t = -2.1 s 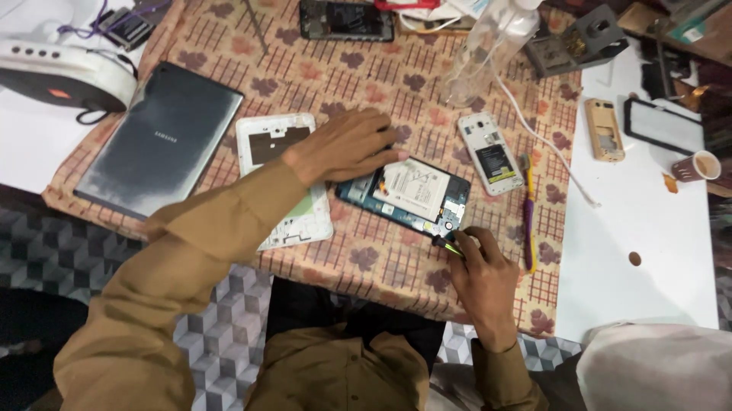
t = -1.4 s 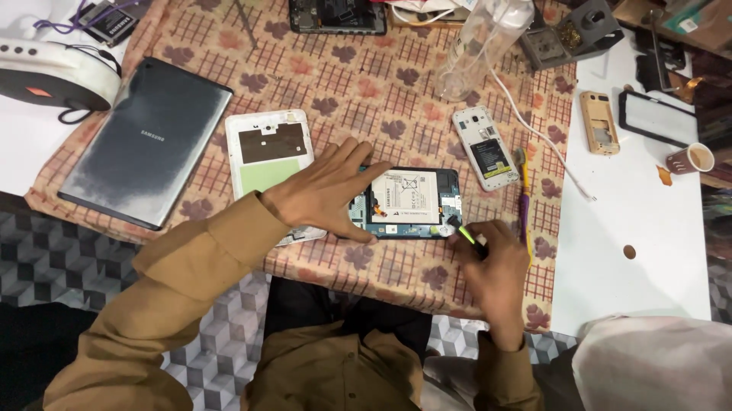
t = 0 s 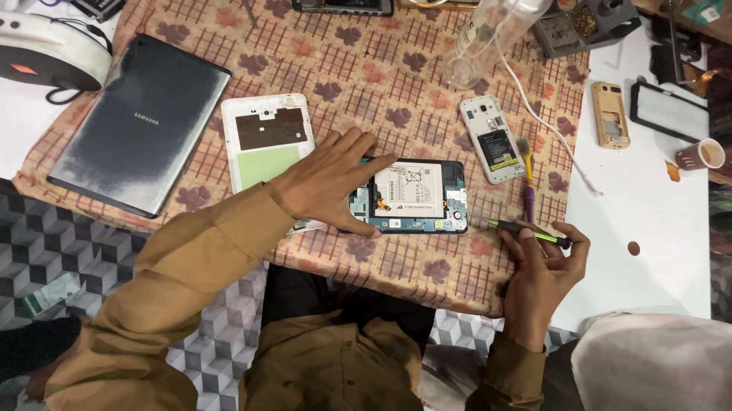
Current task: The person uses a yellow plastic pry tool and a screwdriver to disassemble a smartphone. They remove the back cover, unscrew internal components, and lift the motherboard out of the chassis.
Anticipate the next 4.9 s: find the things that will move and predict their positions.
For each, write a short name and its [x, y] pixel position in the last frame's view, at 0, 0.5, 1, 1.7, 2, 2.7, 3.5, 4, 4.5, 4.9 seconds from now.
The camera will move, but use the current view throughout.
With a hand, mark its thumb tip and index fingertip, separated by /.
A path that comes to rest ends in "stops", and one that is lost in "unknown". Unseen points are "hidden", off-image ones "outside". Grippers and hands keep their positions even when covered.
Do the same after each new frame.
black and green screwdriver: [526, 232] [523, 231] [514, 234] [499, 236] [487, 229] [481, 220] [482, 224] [480, 223] [492, 229] [482, 255]
left hand: [368, 240]/[388, 155] [368, 240]/[389, 155] [368, 238]/[389, 153] [370, 234]/[387, 152] [368, 234]/[384, 152] [366, 238]/[384, 154] [365, 237]/[388, 161] [355, 234]/[358, 180] [353, 231]/[374, 166] [348, 235]/[378, 160]
right hand: [526, 231]/[553, 222] [523, 230]/[547, 227] [517, 229]/[532, 245] [494, 237]/[503, 224] [497, 230]/[489, 238] [482, 229]/[481, 211] [492, 238]/[479, 213] [487, 236]/[477, 214] [506, 247]/[496, 220] [477, 259]/[485, 247]

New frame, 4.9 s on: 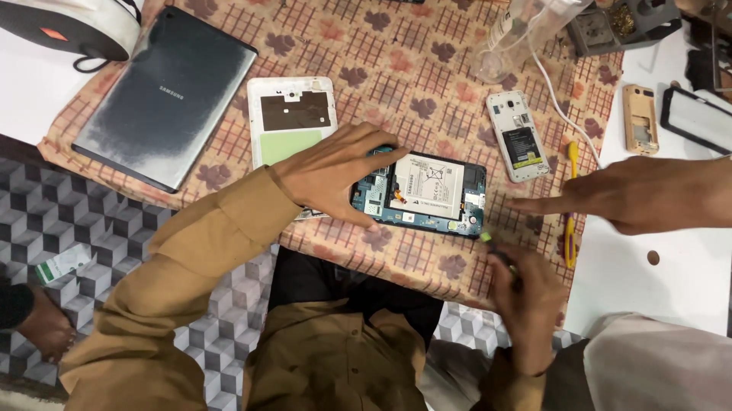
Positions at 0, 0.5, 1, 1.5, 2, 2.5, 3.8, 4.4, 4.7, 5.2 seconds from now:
black and green screwdriver: [500, 255] [507, 237] [522, 235] [531, 245] [518, 229] [503, 222] [482, 225] stops
left hand: [366, 225]/[403, 151] [363, 221]/[396, 151] [351, 168]/[416, 130] [381, 232]/[433, 148] [371, 212]/[447, 156] stops
right hand: [494, 258]/[504, 247] [504, 243]/[508, 226] [514, 245]/[523, 231] [535, 247]/[538, 241] [502, 235]/[557, 216] [479, 228]/[547, 206] [460, 235]/[518, 211] [456, 241]/[502, 219] [466, 237]/[507, 219] [466, 232]/[506, 210]

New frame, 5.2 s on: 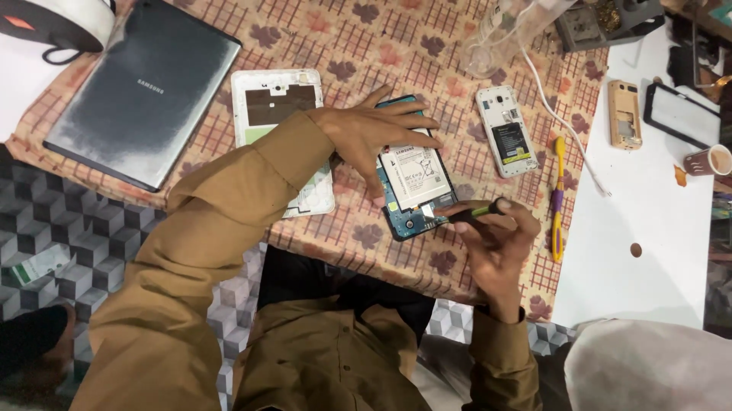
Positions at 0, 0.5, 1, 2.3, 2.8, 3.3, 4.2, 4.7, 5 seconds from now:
black and green screwdriver: [468, 213] [473, 213] [473, 211] [477, 210] [471, 215] [472, 212] [504, 213] [450, 225] [439, 228]
right hand: [457, 223]/[497, 200] [455, 229]/[508, 207] [444, 227]/[505, 202] [456, 217]/[513, 195] [453, 220]/[505, 197] [456, 223]/[511, 198] [475, 218]/[542, 211] [446, 229]/[448, 217] [444, 232]/[441, 220]

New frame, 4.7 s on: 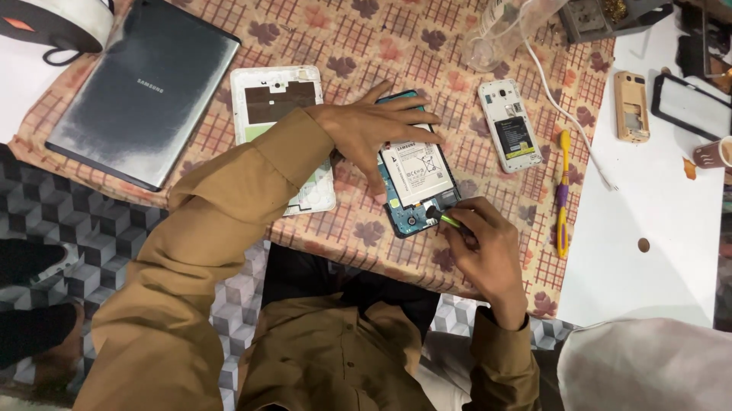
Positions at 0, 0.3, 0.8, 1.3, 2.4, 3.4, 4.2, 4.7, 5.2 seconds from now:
black and green screwdriver: [453, 223] [441, 226] [434, 218] [437, 221] [447, 223] [436, 217] [527, 214] [513, 210] [505, 213]
left hand: [365, 201]/[439, 142] [367, 204]/[439, 142] [365, 201]/[439, 142] [367, 203]/[440, 145] [367, 202]/[440, 146] [395, 233]/[438, 144] stops
right hand: [449, 227]/[450, 214] [447, 230]/[443, 217] [436, 228]/[450, 213] [435, 231]/[450, 209] [448, 228]/[448, 208] [436, 229]/[452, 216] [512, 204]/[500, 203] [485, 210]/[499, 193] [481, 213]/[548, 207]

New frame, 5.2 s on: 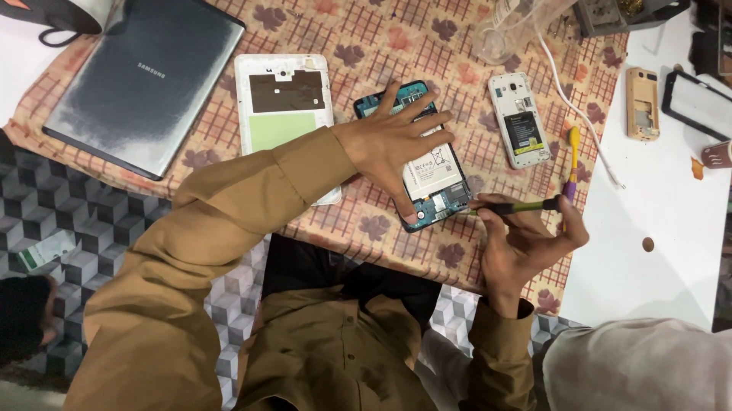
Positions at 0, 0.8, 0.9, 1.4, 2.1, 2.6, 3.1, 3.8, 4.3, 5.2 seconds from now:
black and green screwdriver: [511, 207] [504, 209] [503, 210] [491, 211] [488, 209] [492, 206] [492, 205] stops
right hand: [486, 207]/[556, 201] [481, 208]/[544, 204] [481, 210]/[543, 204] [468, 217]/[525, 206] [461, 223]/[517, 203] [475, 214]/[532, 197] [475, 212]/[533, 195] [477, 211]/[538, 194] [468, 216]/[538, 196] [474, 209]/[538, 187]

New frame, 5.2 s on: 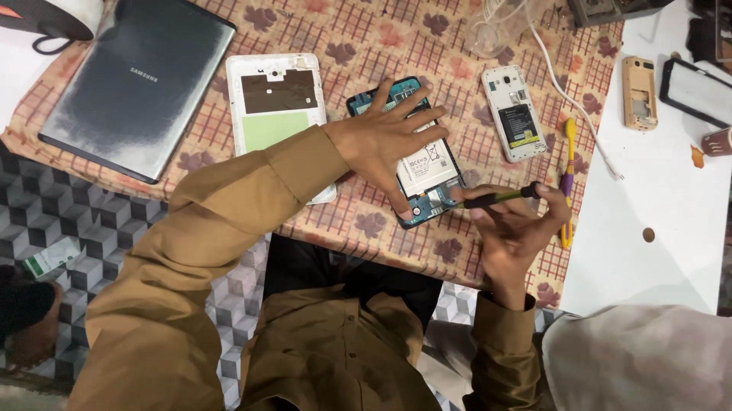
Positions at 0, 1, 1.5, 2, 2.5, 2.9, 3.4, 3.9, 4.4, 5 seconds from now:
black and green screwdriver: [493, 199] [492, 197] [525, 197] [450, 218] [440, 211] [437, 216] [483, 189] [491, 152] [498, 156] [485, 149]
left hand: [398, 224]/[439, 131] [397, 223]/[439, 131] [397, 223]/[439, 131] [398, 223]/[439, 130] [396, 224]/[438, 132] [393, 225]/[436, 133] [385, 224]/[445, 130] [372, 203]/[439, 131] [372, 206]/[435, 136] [366, 190]/[402, 161]
right hand: [470, 205]/[532, 182] [473, 202]/[535, 182] [502, 206]/[523, 193] [454, 218]/[449, 201] [436, 219]/[442, 199] [436, 219]/[452, 204] [485, 198]/[484, 189] [488, 161]/[488, 144] [496, 164]/[495, 146] [490, 156]/[509, 143]

